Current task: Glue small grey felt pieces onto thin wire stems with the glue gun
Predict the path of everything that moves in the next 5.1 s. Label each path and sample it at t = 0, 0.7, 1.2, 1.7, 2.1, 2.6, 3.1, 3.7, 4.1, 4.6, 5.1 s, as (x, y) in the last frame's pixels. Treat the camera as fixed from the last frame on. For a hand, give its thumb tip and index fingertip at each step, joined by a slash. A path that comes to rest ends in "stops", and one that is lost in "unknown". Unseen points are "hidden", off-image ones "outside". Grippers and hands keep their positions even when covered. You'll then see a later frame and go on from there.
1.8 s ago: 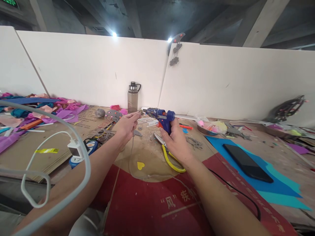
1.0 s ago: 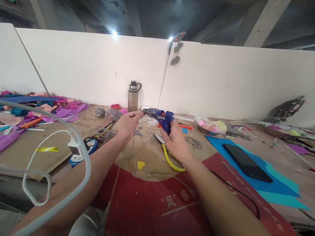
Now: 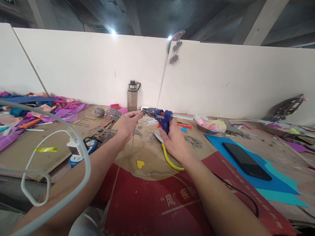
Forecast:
blue hot glue gun: (161, 116) (173, 126) (175, 130) (174, 131) (183, 134) (183, 134) hidden hidden hidden hidden hidden
thin stem with small grey felt piece: (141, 113) (144, 114) (150, 117) (150, 119) (153, 122) (158, 123) (159, 124) (159, 124) (160, 124) (158, 124) (156, 123)
left hand: (144, 112)/(143, 115) (146, 114)/(144, 117) (152, 119)/(150, 121) (153, 120)/(149, 123) (153, 122)/(152, 121) (158, 125)/(155, 124) (160, 125)/(158, 125) (163, 126)/(161, 128) (163, 125)/(159, 126) (160, 124)/(157, 126) (158, 122)/(156, 125)
right hand: (161, 127)/(162, 117) (173, 131)/(175, 132) (180, 121)/(179, 128) (173, 130)/(177, 130) (152, 126)/(159, 121) (162, 121)/(161, 125) (164, 121)/(164, 126) (163, 122)/(164, 127) (163, 121)/(164, 128) (161, 122)/(162, 129) (160, 124)/(160, 129)

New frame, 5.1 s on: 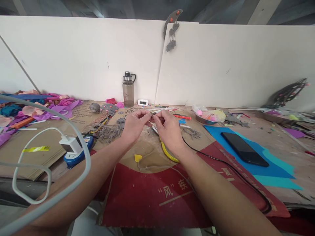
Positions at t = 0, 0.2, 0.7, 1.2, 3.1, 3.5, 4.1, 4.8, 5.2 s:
blue hot glue gun: hidden hidden hidden hidden (168, 123) (174, 120) (168, 106) (159, 111) (156, 114)
thin stem with small grey felt piece: (152, 116) (152, 115) (156, 116) (152, 116) (135, 111) (137, 114) stops
left hand: (153, 115)/(152, 118) (153, 115)/(153, 118) (158, 116)/(157, 117) (153, 116)/(150, 120) (134, 110)/(134, 112) (136, 113)/(135, 114) stops
right hand: (156, 117)/(156, 122) (156, 116)/(157, 122) (158, 115)/(159, 117) (154, 119)/(155, 118) (172, 129)/(173, 129) (170, 123)/(172, 122) (164, 114)/(165, 113) (157, 119)/(157, 113) (155, 121)/(156, 113)

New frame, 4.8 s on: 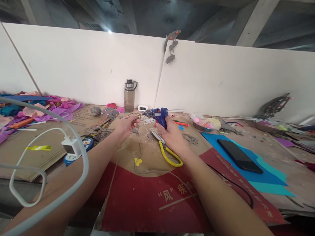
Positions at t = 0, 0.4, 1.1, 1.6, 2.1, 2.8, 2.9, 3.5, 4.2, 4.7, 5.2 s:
blue hot glue gun: (160, 116) (157, 118) (155, 119) (155, 119) (156, 119) (156, 118) (156, 118) (158, 117) (173, 128) (176, 135) (176, 135)
thin stem with small grey felt piece: (139, 117) (140, 117) (140, 117) (140, 117) (140, 117) (141, 117) (140, 117) (139, 117) (141, 116) (147, 117) (149, 117)
left hand: (138, 116)/(138, 117) (139, 116)/(139, 117) (140, 116)/(140, 118) (140, 116)/(139, 117) (140, 116)/(140, 118) (140, 116)/(140, 118) (140, 116)/(140, 117) (140, 116)/(138, 118) (141, 115)/(140, 117) (146, 116)/(146, 118) (149, 116)/(148, 119)
right hand: (158, 123)/(158, 118) (156, 125)/(156, 118) (155, 127)/(155, 122) (155, 127)/(155, 122) (156, 126)/(156, 121) (156, 126)/(156, 120) (156, 126)/(156, 120) (157, 125)/(156, 121) (170, 128)/(173, 131) (148, 124)/(155, 119) (150, 121)/(152, 121)

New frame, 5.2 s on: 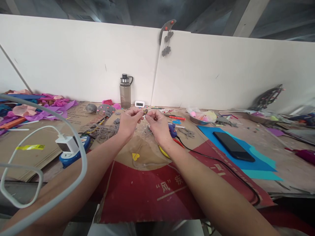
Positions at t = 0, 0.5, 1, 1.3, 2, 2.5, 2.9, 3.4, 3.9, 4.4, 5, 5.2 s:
thin stem with small grey felt piece: (145, 112) (146, 112) (148, 113) (149, 114) (148, 116) (150, 116) (149, 119) (149, 116) (150, 118) stops
left hand: (145, 111)/(144, 114) (146, 112)/(145, 114) (148, 113)/(147, 117) (147, 112)/(148, 115) (149, 116)/(146, 119) (150, 115)/(150, 118) (148, 121)/(147, 122) (150, 117)/(147, 120) (151, 119)/(148, 123) stops
right hand: (147, 116)/(148, 116) (149, 113)/(148, 116) (150, 114)/(150, 113) (152, 114)/(151, 117) (150, 117)/(149, 118) (153, 118)/(153, 120) (151, 120)/(151, 121) (153, 118)/(152, 120) stops

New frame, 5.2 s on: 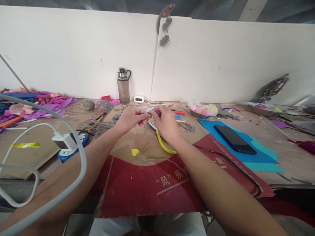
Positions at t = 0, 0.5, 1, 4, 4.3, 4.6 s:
thin stem with small grey felt piece: (150, 115) (150, 114) (142, 110) (130, 101) stops
left hand: (151, 115)/(149, 119) (150, 115)/(149, 119) (142, 110)/(143, 111) (131, 100)/(130, 104) stops
right hand: (153, 112)/(152, 114) (154, 112)/(153, 115) (154, 112)/(155, 117) (155, 109)/(152, 104) (152, 111)/(150, 108) (152, 112)/(151, 106)

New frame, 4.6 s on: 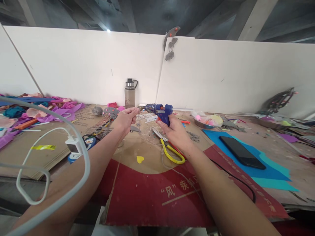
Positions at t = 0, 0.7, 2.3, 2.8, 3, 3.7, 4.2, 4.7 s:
blue hot glue gun: (161, 111) (161, 112) (173, 116) (180, 131) (180, 131) hidden hidden hidden
thin stem with small grey felt piece: (139, 109) (139, 109) (142, 109) (150, 112) (152, 114) (157, 117) (158, 119) (154, 119)
left hand: (141, 109)/(139, 112) (141, 109)/(139, 112) (142, 109)/(140, 112) (148, 114)/(148, 114) (150, 115)/(150, 116) (159, 119)/(154, 121) (158, 121)/(155, 122) (153, 120)/(152, 122)
right hand: (159, 121)/(157, 115) (159, 121)/(158, 113) (168, 120)/(169, 122) (156, 116)/(162, 114) (151, 119)/(157, 115) (162, 115)/(163, 122) (162, 115)/(163, 123) (158, 117)/(158, 124)

